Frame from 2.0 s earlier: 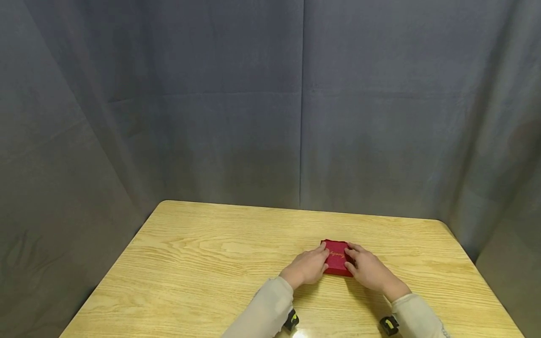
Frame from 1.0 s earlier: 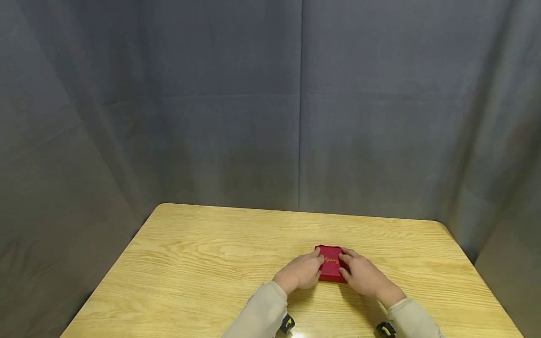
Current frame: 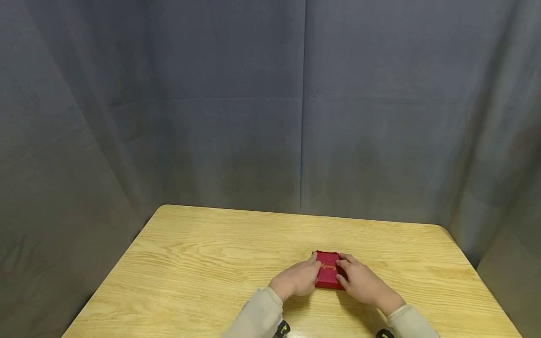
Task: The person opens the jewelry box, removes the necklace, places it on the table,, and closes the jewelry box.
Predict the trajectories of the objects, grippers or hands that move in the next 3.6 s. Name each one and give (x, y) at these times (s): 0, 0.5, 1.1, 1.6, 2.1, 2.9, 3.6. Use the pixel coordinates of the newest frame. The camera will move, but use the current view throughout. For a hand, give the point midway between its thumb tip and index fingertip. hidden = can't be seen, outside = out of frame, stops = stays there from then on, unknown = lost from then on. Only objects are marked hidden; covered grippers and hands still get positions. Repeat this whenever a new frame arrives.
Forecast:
red jewelry box lid with gold lettering: (328, 268) (324, 270) (320, 272) (315, 273) (310, 273) (304, 278) (305, 279)
red jewelry box base with black insert: (328, 272) (324, 274) (320, 277) (315, 277) (310, 278) (304, 283) (305, 284)
left hand: (317, 268) (313, 270) (309, 271) (305, 271) (301, 272) (295, 277) (295, 275)
right hand: (333, 262) (329, 264) (325, 265) (321, 266) (317, 268) (311, 272) (310, 267)

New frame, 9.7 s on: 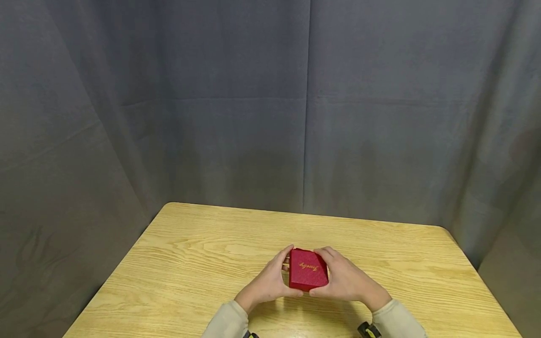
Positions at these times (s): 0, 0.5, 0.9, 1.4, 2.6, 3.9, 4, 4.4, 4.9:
red jewelry box lid with gold lettering: (308, 268) (308, 266) (308, 266) (307, 267) (308, 265) (310, 265) (311, 265) (315, 265) (321, 265)
right hand: (308, 266) (308, 264) (308, 264) (308, 265) (308, 263) (309, 263) (310, 262) (314, 261) (319, 261)

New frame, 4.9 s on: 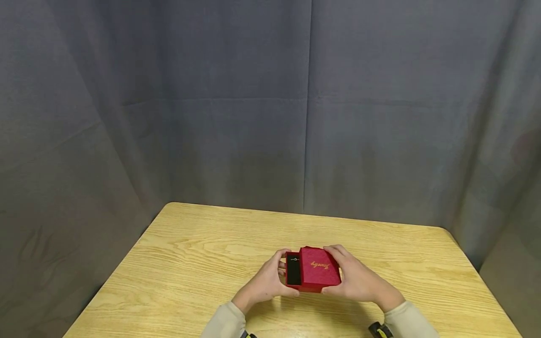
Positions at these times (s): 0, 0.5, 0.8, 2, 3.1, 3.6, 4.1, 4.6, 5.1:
red jewelry box lid with gold lettering: (320, 266) (327, 268) (329, 269) (339, 269) (363, 277) (368, 278) (371, 281) (372, 283) (375, 286)
red jewelry box base with black insert: (303, 272) (303, 274) (302, 274) (301, 274) (301, 278) (298, 279) (297, 280) stops
right hand: (319, 261) (326, 263) (327, 264) (339, 265) (360, 271) (365, 273) (368, 275) (369, 278) (373, 281)

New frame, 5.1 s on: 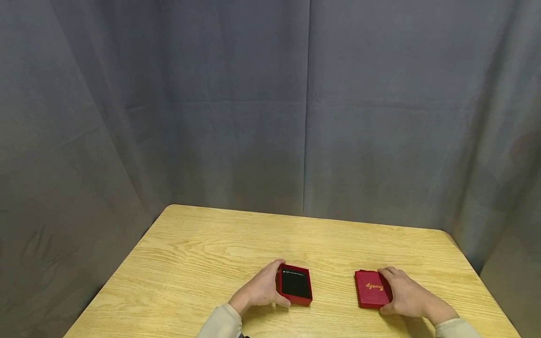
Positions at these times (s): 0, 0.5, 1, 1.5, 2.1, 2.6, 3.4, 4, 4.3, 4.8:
right hand: (372, 284) (375, 284) (376, 284) (376, 284) (360, 278) (340, 269) (305, 270) (299, 275) stops

